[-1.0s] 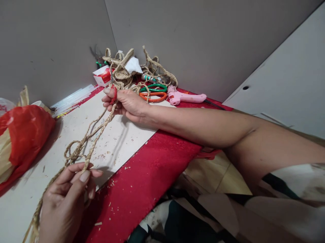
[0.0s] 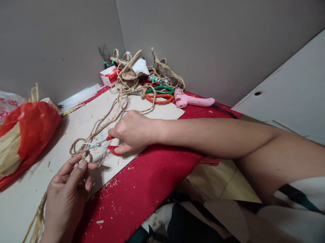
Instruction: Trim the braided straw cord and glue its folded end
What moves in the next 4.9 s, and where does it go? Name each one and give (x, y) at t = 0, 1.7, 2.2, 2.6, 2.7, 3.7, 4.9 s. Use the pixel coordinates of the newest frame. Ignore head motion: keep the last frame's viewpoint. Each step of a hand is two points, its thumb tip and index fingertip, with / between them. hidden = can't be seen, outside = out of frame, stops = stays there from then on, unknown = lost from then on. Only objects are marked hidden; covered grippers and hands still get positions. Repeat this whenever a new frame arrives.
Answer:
small red-handled scissors: (103, 144) (104, 145) (103, 136) (105, 151) (104, 147) (91, 163) (99, 154)
long braided straw cord: (93, 135) (96, 135) (97, 132) (97, 132) (96, 132) (95, 131) (85, 141)
left hand: (90, 162)/(84, 156) (92, 158)/(83, 156) (94, 161)/(98, 156) unknown
right hand: (113, 149)/(117, 137) (114, 149)/(121, 145) (113, 141)/(119, 138) (114, 154)/(120, 144) (114, 149)/(121, 142) (105, 176)/(100, 174) (112, 154)/(112, 140)

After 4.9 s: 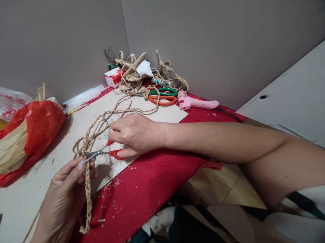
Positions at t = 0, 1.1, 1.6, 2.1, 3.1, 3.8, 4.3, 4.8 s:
small red-handled scissors: (103, 153) (99, 145) (112, 105) (111, 104) (106, 144) (109, 148) (106, 148) (109, 155)
long braided straw cord: (89, 139) (97, 146) (111, 137) (108, 136) (99, 134) (100, 135) (101, 133) (98, 135)
right hand: (115, 153)/(116, 140) (99, 163)/(103, 162) (101, 117)/(115, 120) (104, 115)/(119, 116) (117, 149)/(123, 138) (121, 152)/(127, 142) (118, 149)/(126, 143) (119, 158)/(124, 145)

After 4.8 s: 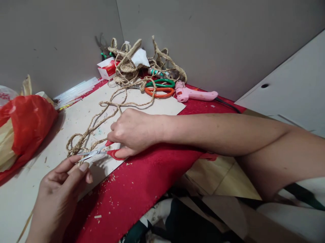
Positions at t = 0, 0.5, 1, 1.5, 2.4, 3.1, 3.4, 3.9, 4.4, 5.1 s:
small red-handled scissors: (102, 152) (102, 153) (103, 151) (100, 138) (105, 144) (96, 119) (92, 108) (100, 97) (107, 89) (102, 145)
long braided straw cord: (90, 132) (90, 132) (90, 132) (85, 130) (82, 130) (73, 139) (73, 136) (78, 133) (69, 135) (79, 133)
left hand: (90, 164)/(85, 160) (92, 164)/(92, 164) (93, 165)/(90, 164) (76, 154)/(79, 156) (78, 157)/(85, 152) (97, 171)/(98, 155) (94, 162)/(97, 152) (91, 164)/(97, 166) (58, 158)/(70, 155) (79, 157)/(83, 154)
right hand: (113, 154)/(119, 141) (113, 155)/(121, 143) (114, 151)/(121, 145) (111, 141)/(121, 135) (114, 146)/(122, 139) (89, 121)/(91, 139) (83, 112)/(91, 126) (91, 98)/(101, 112) (97, 96)/(105, 104) (112, 149)/(116, 140)

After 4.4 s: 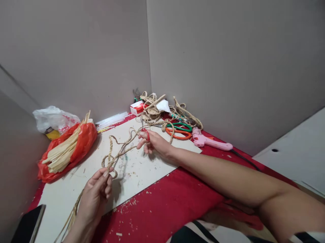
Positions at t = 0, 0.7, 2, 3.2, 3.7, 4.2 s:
small red-handled scissors: (144, 130) (131, 168) (132, 173) (130, 170) (131, 175) (132, 173)
left hand: (110, 171)/(112, 170) (117, 174)/(115, 171) (118, 175)/(117, 174) (120, 176)/(117, 172) (120, 175)/(117, 175) (119, 176)/(117, 174)
right hand: (138, 134)/(139, 138) (139, 174)/(142, 166) (139, 177)/(142, 168) (138, 175)/(144, 170) (139, 181)/(143, 171) (138, 179)/(143, 171)

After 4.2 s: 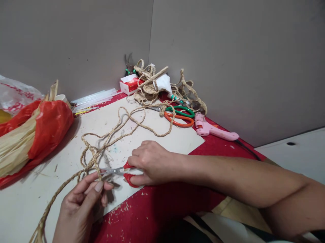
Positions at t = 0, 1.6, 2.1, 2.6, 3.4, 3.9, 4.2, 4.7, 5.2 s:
small red-handled scissors: (120, 171) (125, 149) (129, 144) (126, 147) (120, 174) (121, 175) (121, 174) stops
long braided straw cord: (98, 153) (113, 142) (115, 143) (111, 148) (98, 158) stops
left hand: (102, 183)/(100, 175) (123, 195)/(121, 189) unknown
right hand: (129, 179)/(135, 166) (122, 166)/(134, 167) (121, 164)/(134, 164) (124, 164)/(136, 164) (129, 179)/(132, 166) (130, 179)/(134, 166) (131, 176)/(134, 164) stops

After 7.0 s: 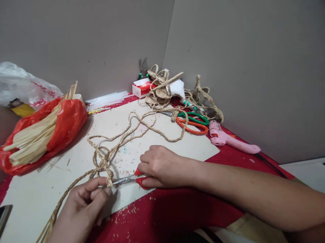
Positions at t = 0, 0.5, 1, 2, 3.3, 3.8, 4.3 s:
small red-handled scissors: (132, 178) (133, 177) (132, 179) (139, 147) (196, 71) (201, 70) (186, 81)
long braided straw cord: (107, 157) (105, 159) (107, 159) (107, 157) (140, 130) (149, 113) (136, 149)
left hand: (113, 186)/(113, 187) (112, 186)/(116, 189) (113, 187)/(115, 190) (114, 188)/(115, 179) (63, 146)/(61, 142) unknown
right hand: (142, 183)/(147, 173) (141, 181)/(145, 171) (142, 186)/(149, 177) (135, 163)/(146, 162) (201, 55)/(193, 79) (210, 52)/(200, 76) (181, 75)/(178, 96)

